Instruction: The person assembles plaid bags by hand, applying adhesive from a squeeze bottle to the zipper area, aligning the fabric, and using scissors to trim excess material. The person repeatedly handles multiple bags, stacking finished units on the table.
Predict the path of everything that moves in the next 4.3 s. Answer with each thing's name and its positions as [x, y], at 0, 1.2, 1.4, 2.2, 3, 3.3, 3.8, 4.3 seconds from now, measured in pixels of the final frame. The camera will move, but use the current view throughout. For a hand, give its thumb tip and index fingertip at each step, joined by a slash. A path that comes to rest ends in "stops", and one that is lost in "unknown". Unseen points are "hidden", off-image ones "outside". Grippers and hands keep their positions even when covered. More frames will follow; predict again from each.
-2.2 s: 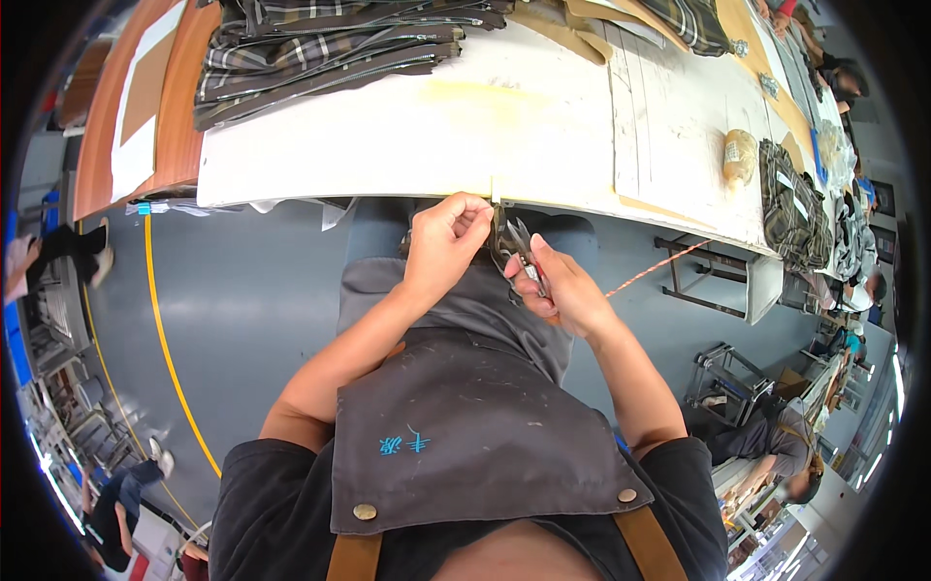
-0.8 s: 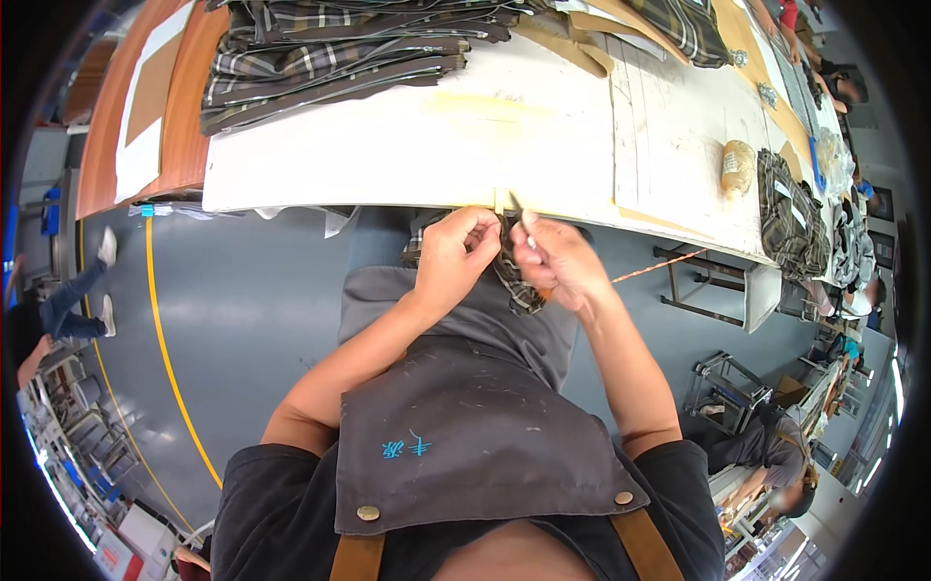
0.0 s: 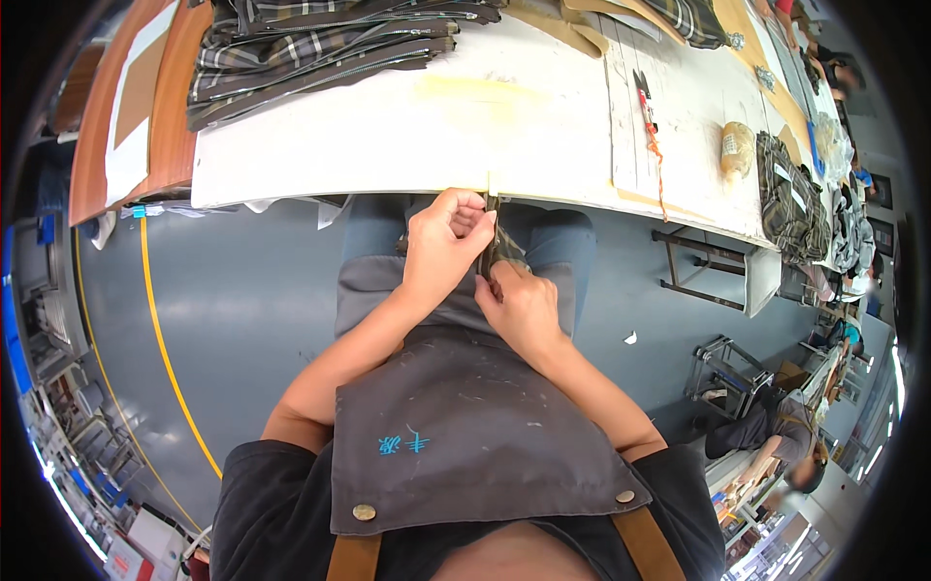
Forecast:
left hand: [486, 215]/[482, 207] [494, 218]/[511, 210] [496, 218]/[512, 222] [499, 214]/[509, 213] stops
right hand: [482, 281]/[499, 287] [499, 263]/[516, 266] [501, 267]/[516, 272] [514, 226]/[516, 224] [511, 212]/[517, 213] [510, 211]/[514, 213] [508, 214]/[510, 213] [504, 206]/[504, 207]

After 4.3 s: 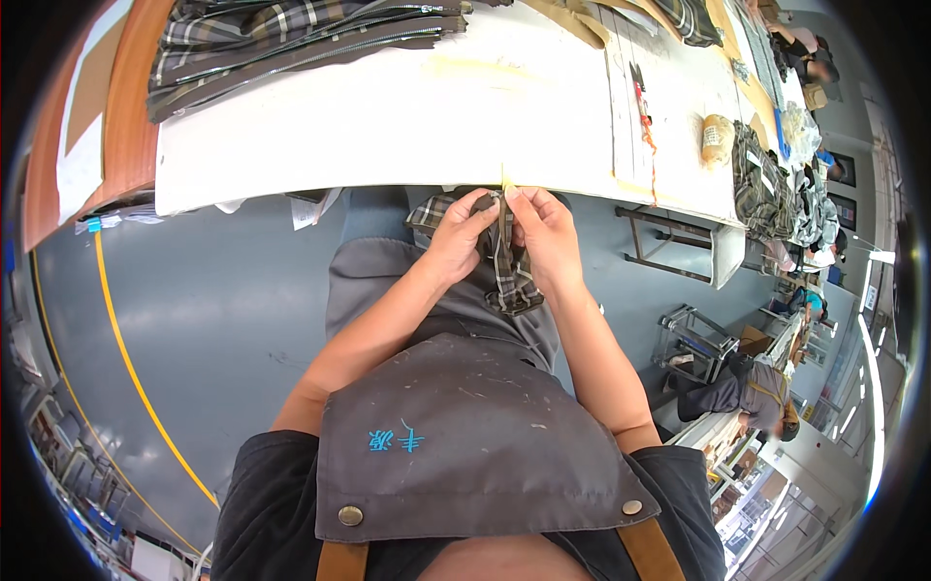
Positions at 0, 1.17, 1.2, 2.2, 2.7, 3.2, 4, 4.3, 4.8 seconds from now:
plaid zippered fabric bag: [500, 256] [545, 339] [546, 338] [554, 328] [567, 358] [548, 354] [577, 355] [649, 286] [645, 214]
left hand: [496, 206]/[504, 195] [496, 308]/[473, 337] [494, 305]/[474, 336] [502, 358]/[553, 290] [522, 329]/[563, 285] [458, 315]/[549, 286] [558, 397]/[573, 325] [486, 355]/[495, 333] [681, 304]/[645, 288]
right hand: [507, 196]/[506, 197] [607, 355]/[618, 349] [610, 352]/[621, 344] [612, 317]/[612, 303] [578, 360]/[595, 351] [584, 357]/[592, 337] [625, 356]/[639, 339] [762, 257]/[761, 257] [703, 216]/[699, 202]

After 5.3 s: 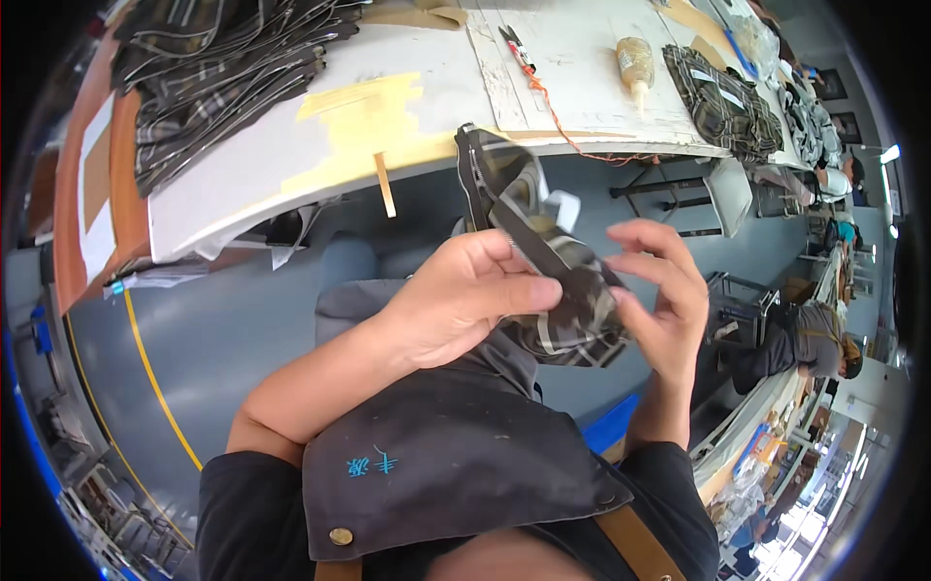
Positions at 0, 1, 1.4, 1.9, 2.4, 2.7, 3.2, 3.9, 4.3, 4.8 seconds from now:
plaid zippered fabric bag: [545, 254] [443, 315] [421, 285] [415, 280] [411, 275] [408, 270] [398, 256] [409, 247] [411, 251] [415, 254]
left hand: [541, 289]/[558, 246] [421, 275]/[447, 271] [391, 246]/[415, 247] [385, 235]/[399, 237] [377, 237]/[398, 233] [375, 226]/[396, 227] [373, 199]/[390, 202] [394, 202]/[384, 198] [393, 223]/[391, 217] [395, 223]/[395, 216]
right hand: [599, 312]/[612, 260] [465, 279]/[468, 269] [428, 247]/[435, 256] [420, 237]/[432, 251] [414, 223]/[424, 242] [414, 220]/[421, 235] [410, 214]/[421, 226] [411, 243]/[424, 242] [409, 211]/[413, 212] [411, 210]/[412, 207]

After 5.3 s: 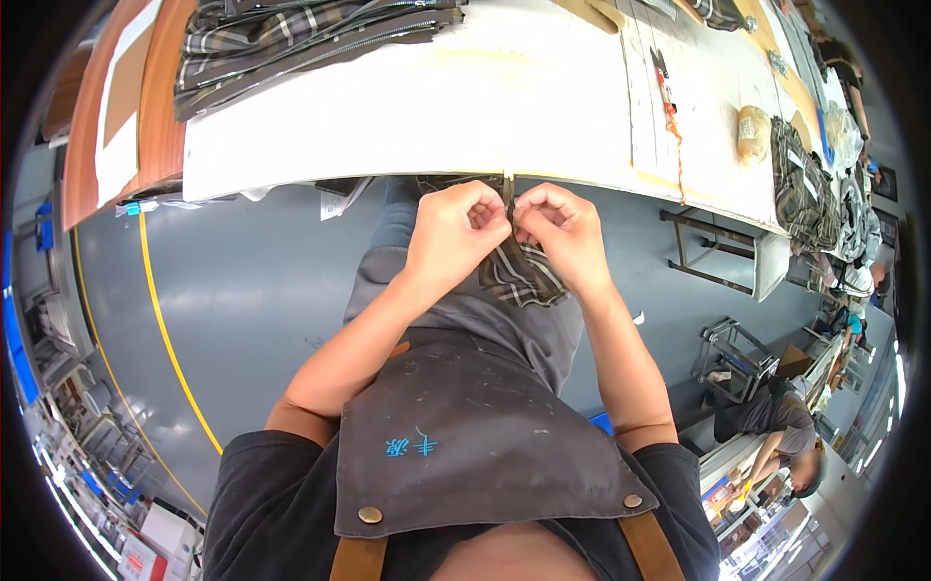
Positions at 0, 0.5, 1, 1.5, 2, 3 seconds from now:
left hand: [498, 215]/[496, 210] [496, 213]/[495, 212] [499, 207]/[498, 205] [503, 206]/[498, 206] [502, 202]/[501, 206] [505, 206]/[485, 188]
right hand: [519, 212]/[517, 211] [520, 206]/[518, 203] [516, 200]/[521, 199] [517, 190]/[524, 189] [514, 212]/[525, 185] [521, 210]/[527, 214]

